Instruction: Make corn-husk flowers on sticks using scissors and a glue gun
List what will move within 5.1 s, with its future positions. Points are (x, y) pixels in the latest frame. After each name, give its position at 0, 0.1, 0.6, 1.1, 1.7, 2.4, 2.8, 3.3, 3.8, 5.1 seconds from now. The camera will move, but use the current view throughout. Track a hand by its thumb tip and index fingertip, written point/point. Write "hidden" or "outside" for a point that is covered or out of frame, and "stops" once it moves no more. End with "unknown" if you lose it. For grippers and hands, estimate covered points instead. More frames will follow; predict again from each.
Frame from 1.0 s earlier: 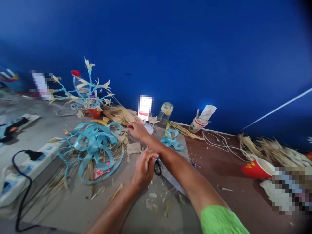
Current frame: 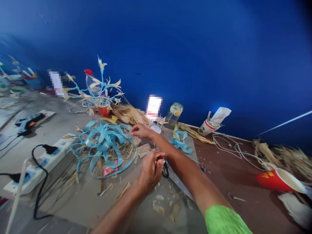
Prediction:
small beige corn husk piece: (136, 140) (137, 140) (148, 135) (160, 145) (161, 143) (165, 145) (166, 145) (165, 145) stops
left hand: (161, 160)/(165, 156) (160, 159)/(164, 156) (143, 141)/(145, 140) (159, 147)/(159, 147) (159, 146)/(158, 149) (162, 150)/(160, 150) (167, 153)/(163, 152) (166, 154)/(162, 154) (168, 155)/(165, 157) (165, 153)/(161, 156)
right hand: (132, 135)/(132, 135) (134, 132)/(134, 132) (150, 127)/(149, 129) (164, 135)/(163, 137) (164, 142)/(163, 145) (165, 152)/(165, 151) (167, 150)/(168, 155) (167, 152)/(169, 157) (166, 152)/(168, 157) (190, 135)/(184, 143)

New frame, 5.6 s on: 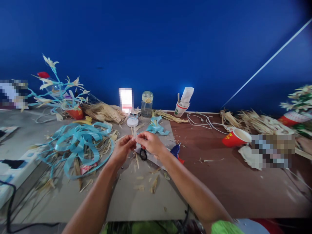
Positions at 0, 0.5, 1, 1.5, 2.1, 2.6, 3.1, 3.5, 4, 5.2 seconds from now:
small beige corn husk piece: (135, 135) (137, 138) (139, 139) (133, 133) (135, 135) (135, 137) (135, 136) (161, 123) (149, 130) (142, 130)
left hand: (136, 140)/(136, 142) (139, 142)/(138, 146) (139, 143)/(138, 147) (134, 138)/(133, 140) (137, 139)/(136, 141) (138, 140)/(137, 143) (138, 142)/(136, 144) (138, 142)/(136, 144) (139, 140)/(137, 143) (128, 138)/(130, 137)
right hand: (134, 139)/(137, 139) (137, 137)/(139, 139) (143, 132)/(145, 135) (138, 135)/(140, 139) (138, 140)/(138, 142) (139, 140)/(139, 143) (141, 139)/(141, 141) (160, 121)/(162, 126) (148, 129)/(148, 129) (143, 133)/(143, 136)

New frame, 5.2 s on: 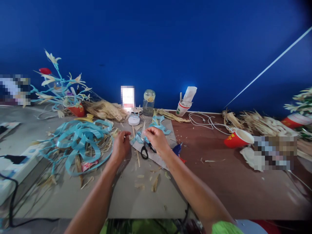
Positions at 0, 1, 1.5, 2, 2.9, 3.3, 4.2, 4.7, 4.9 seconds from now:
small beige corn husk piece: (144, 128) (141, 131) (140, 132) (136, 136) (139, 135) (139, 135) hidden hidden hidden
left hand: (129, 136)/(131, 135) (126, 137)/(127, 138) (122, 132)/(123, 130) (133, 134)/(134, 137) (126, 135)/(125, 138) (127, 137)/(127, 140) (129, 139)/(129, 143) stops

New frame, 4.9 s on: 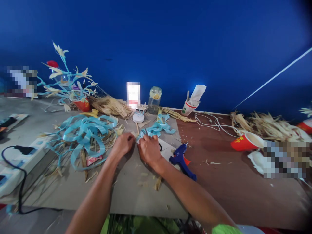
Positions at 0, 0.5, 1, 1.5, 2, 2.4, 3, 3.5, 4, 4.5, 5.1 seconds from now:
long pale yellow corn husk: hidden hidden hidden hidden hidden hidden hidden (159, 115) (161, 110) (169, 106) (159, 104)
left hand: (133, 138)/(133, 141) (127, 130)/(126, 128) (129, 129)/(132, 127) (131, 133)/(135, 136) (131, 131)/(133, 134) (129, 134)/(133, 134) (130, 132)/(133, 132) (131, 131)/(133, 131) (131, 132)/(133, 132) (132, 132)/(134, 131) (134, 131)/(136, 130)
right hand: (140, 143)/(140, 144) (141, 140)/(142, 142) (153, 128)/(150, 127) (165, 118)/(162, 121) (149, 120)/(147, 119) (151, 119)/(147, 117) (155, 115)/(153, 116) (157, 120)/(162, 121) (160, 115)/(163, 118) (167, 112)/(170, 112) (158, 118)/(162, 119)

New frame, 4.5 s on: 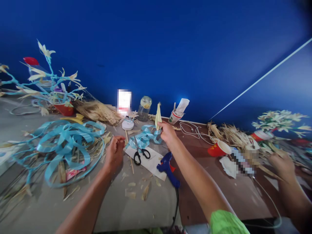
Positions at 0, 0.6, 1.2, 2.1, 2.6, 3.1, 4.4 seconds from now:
long pale yellow corn husk: (158, 116) (150, 115) (127, 133) (124, 133) (152, 120) (157, 130) (157, 130)
narrow pale corn husk strip: hidden hidden hidden hidden hidden (123, 137) (131, 141)
left hand: (122, 141)/(124, 140) (124, 140)/(126, 139) (130, 143)/(130, 144) (128, 141)/(126, 142) (126, 139)/(129, 142) (129, 143)/(131, 144) (133, 145)/(132, 148)
right hand: (157, 121)/(159, 121) (148, 128)/(152, 129) (131, 147)/(139, 148) (135, 142)/(136, 137) (155, 131)/(156, 127) (132, 147)/(130, 146) (133, 145)/(136, 146)

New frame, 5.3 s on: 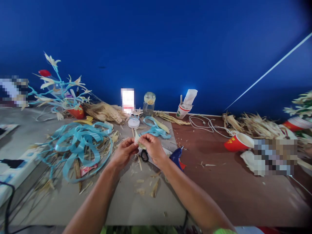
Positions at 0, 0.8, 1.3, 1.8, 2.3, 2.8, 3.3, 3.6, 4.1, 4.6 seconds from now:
narrow pale corn husk strip: (137, 138) (142, 139) (154, 131) (141, 138) (138, 137) (137, 139) (136, 140) (137, 139) (125, 131) (139, 140)
left hand: (139, 143)/(137, 144) (137, 142)/(136, 144) (114, 132)/(114, 135) (136, 139)/(136, 140) (140, 143)/(139, 144) (140, 143)/(140, 144) (139, 145)/(139, 146) (137, 145)/(135, 147) (132, 139)/(131, 138) (140, 143)/(140, 144)
right hand: (139, 139)/(140, 141) (143, 135)/(144, 138) (155, 127)/(156, 131) (143, 134)/(144, 138) (140, 138)/(140, 140) (139, 139)/(138, 142) (139, 140)/(138, 143) (153, 129)/(153, 132) (182, 115)/(179, 117) (141, 136)/(146, 148)

